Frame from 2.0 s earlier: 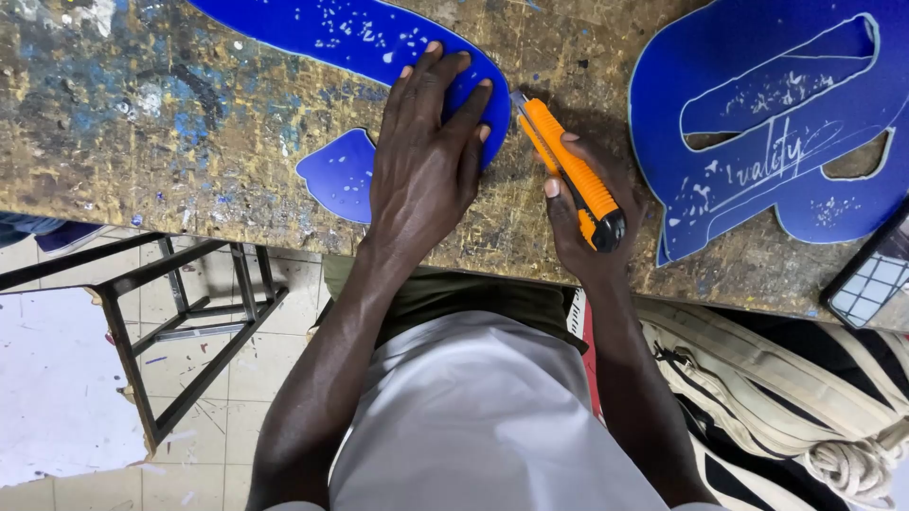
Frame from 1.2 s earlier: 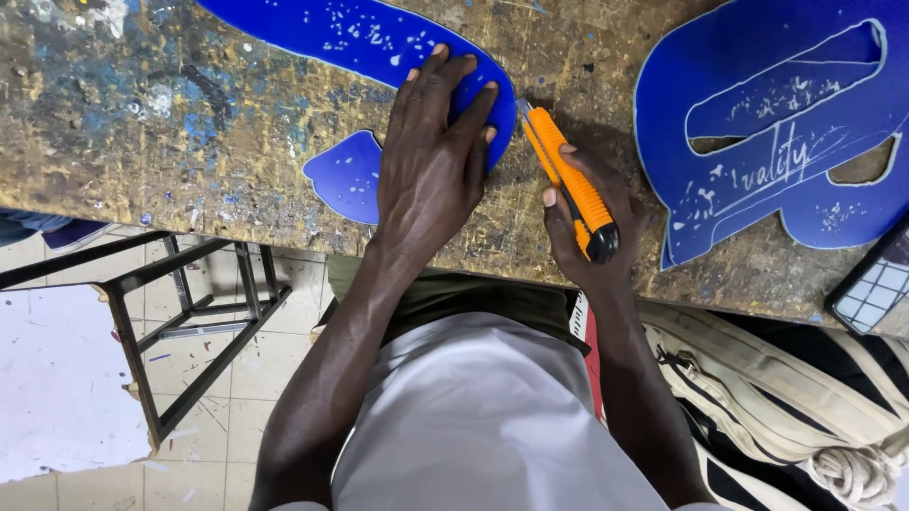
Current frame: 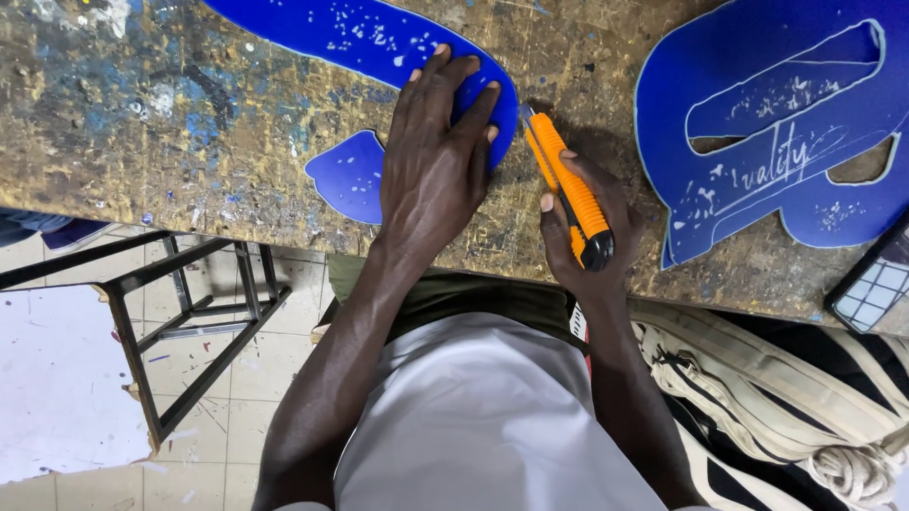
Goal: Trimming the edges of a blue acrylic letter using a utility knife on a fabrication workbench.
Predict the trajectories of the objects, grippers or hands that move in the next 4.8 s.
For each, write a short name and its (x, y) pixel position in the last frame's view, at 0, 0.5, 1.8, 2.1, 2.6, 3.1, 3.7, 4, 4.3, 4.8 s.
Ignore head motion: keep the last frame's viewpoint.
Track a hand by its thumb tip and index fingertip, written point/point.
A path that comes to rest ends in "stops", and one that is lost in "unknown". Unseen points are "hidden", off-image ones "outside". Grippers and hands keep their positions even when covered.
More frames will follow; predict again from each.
orange utility knife: (568, 189) (568, 194) (581, 135) stops
blue acrylic letter S: (351, 33) (350, 31) (318, 45) stops
left hand: (489, 128)/(494, 88) (490, 127)/(495, 87) (489, 120)/(488, 63) stops
right hand: (547, 201)/(567, 167) (546, 202)/(569, 171) (560, 147)/(573, 108) stops

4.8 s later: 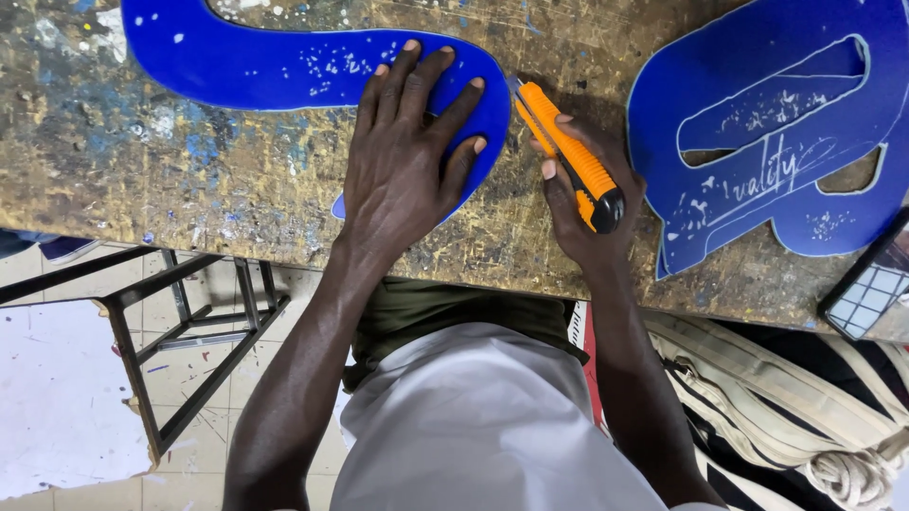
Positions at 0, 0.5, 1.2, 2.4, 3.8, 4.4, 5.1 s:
orange utility knife: (571, 155) (568, 157) (572, 165) (567, 183) (586, 158) stops
blue acrylic letter S: (314, 70) (313, 71) (315, 70) (314, 70) (333, 78) stops
left hand: (482, 136)/(478, 82) (483, 138)/(477, 80) (483, 136)/(478, 81) (483, 135)/(476, 81) (505, 116)/(504, 71) (503, 122)/(506, 78) (504, 122)/(507, 79)
right hand: (550, 166)/(561, 130) (547, 172)/(558, 136) (552, 179)/(563, 143) (543, 192)/(564, 159) (569, 161)/(585, 130) stops

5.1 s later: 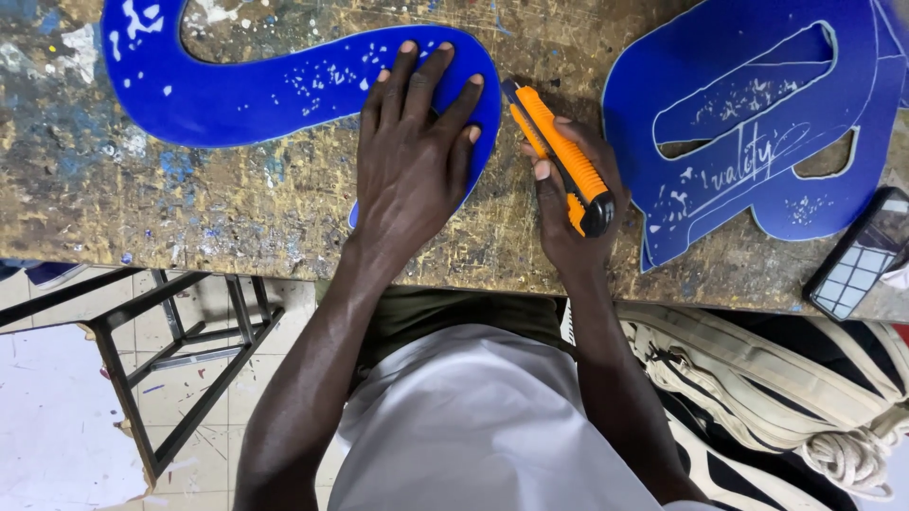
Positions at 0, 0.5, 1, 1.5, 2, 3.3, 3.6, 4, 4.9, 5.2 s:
orange utility knife: (562, 158) (554, 161) (551, 169) (551, 175) (548, 179) (553, 191) (553, 198) (558, 187) (558, 178) (560, 177)
blue acrylic letter S: (308, 88) (308, 87) (306, 89) (305, 88) (305, 88) (311, 107) (312, 108) (315, 116) stops
left hand: (476, 125)/(478, 83) (474, 129)/(476, 79) (473, 127)/(474, 80) (473, 127)/(473, 81) (472, 126)/(475, 78) (476, 129)/(473, 81) (476, 127)/(473, 81) (482, 120)/(474, 75) (489, 111)/(491, 74) (487, 112)/(490, 75)
right hand: (544, 167)/(559, 131) (533, 168)/(546, 135) (530, 176)/(544, 144) (530, 182)/(544, 151) (529, 188)/(546, 155) (531, 201)/(551, 167) (531, 204)/(550, 173) (537, 190)/(554, 161) (536, 185)/(554, 152) (541, 183)/(557, 152)

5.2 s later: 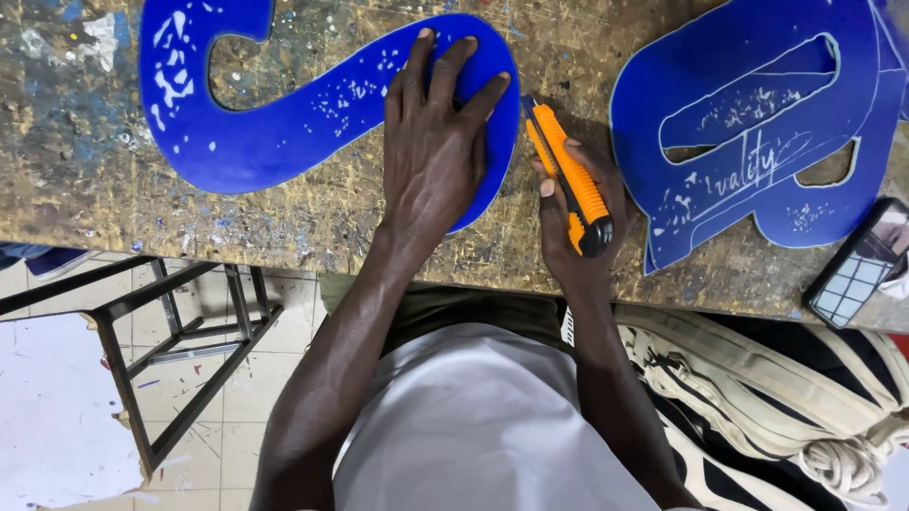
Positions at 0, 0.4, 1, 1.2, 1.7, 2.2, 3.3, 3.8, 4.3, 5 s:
orange utility knife: (570, 177) (568, 180) (565, 189) (565, 199) (562, 206) (559, 217) (612, 188) (580, 210) (563, 227) (556, 227)
blue acrylic letter S: (334, 108) (334, 108) (334, 108) (334, 108) (334, 108) (336, 109) (339, 109) (333, 127) stops
left hand: (498, 112)/(503, 76) (500, 111)/(503, 76) (500, 112)/(501, 75) (498, 111)/(501, 75) (496, 111)/(502, 77) (496, 111)/(503, 75) (484, 130)/(503, 100) (470, 187)/(487, 160) (477, 182)/(491, 176) (475, 184)/(491, 181)
right hand: (550, 183)/(568, 153) (544, 186)/(566, 154) (545, 196)/(565, 164) (545, 203)/(565, 175) (538, 209)/(562, 181) (537, 219)/(560, 191) (593, 227)/(627, 167) (569, 234)/(584, 195) (560, 239)/(550, 213) (553, 242)/(546, 217)

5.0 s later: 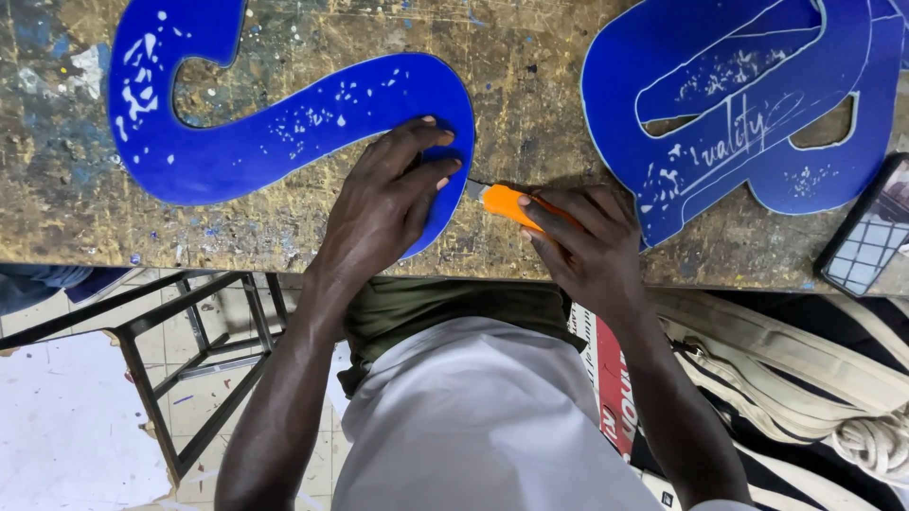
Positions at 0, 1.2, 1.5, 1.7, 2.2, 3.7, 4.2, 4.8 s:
orange utility knife: (531, 212) (537, 187) (544, 175) (548, 172) (548, 170) (542, 176) (541, 165) (542, 162)
left hand: (442, 174)/(458, 170) (455, 173)/(480, 147) (477, 160)/(485, 122) (474, 126)/(472, 112) (467, 126)/(505, 114) (463, 111)/(477, 116) (453, 138)/(470, 140) (438, 146)/(478, 150)
right hand: (530, 227)/(520, 202) (536, 199)/(536, 165) (544, 187)/(545, 153) (547, 187)/(548, 153) (541, 188)/(547, 154) (543, 189)/(532, 170) (547, 174)/(535, 166) (548, 171)/(532, 152)

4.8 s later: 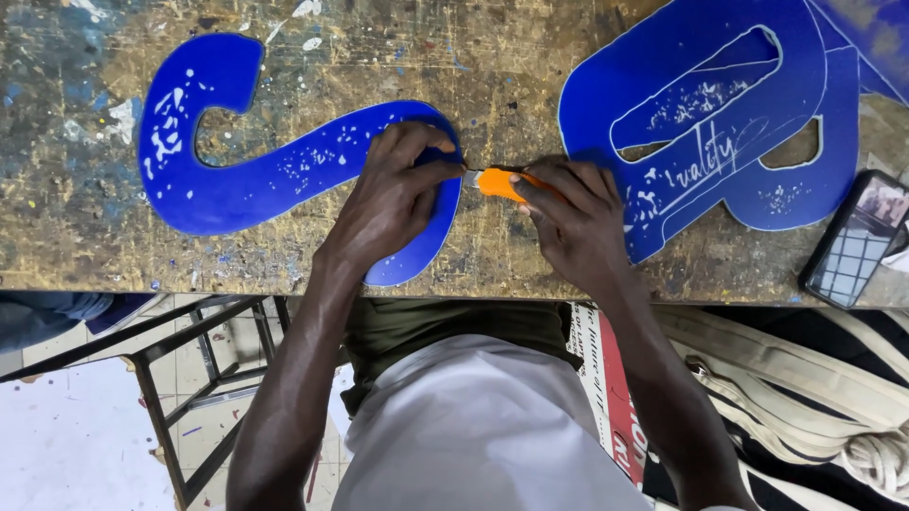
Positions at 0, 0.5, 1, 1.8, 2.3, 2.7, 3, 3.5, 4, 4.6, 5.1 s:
orange utility knife: (523, 187) (520, 185) (524, 183) (524, 184) (526, 182) (525, 181) (524, 180) (525, 179) (528, 169) (542, 168) (530, 182)
left hand: (429, 176)/(465, 178) (432, 175)/(465, 176) (442, 171)/(458, 165) (442, 173)/(459, 166) (441, 170)/(459, 165) (443, 172)/(459, 164) (442, 173)/(465, 169) (439, 173)/(463, 173) (441, 175)/(471, 147) (452, 148)/(464, 153) (426, 82)/(427, 91)
right hand: (529, 195)/(514, 179) (531, 194)/(512, 175) (549, 201)/(503, 177) (543, 198)/(502, 177) (542, 194)/(508, 177) (543, 194)/(506, 178) (543, 195)/(505, 180) (548, 192)/(506, 171) (542, 177)/(512, 155) (550, 185)/(542, 158) (539, 196)/(526, 170)

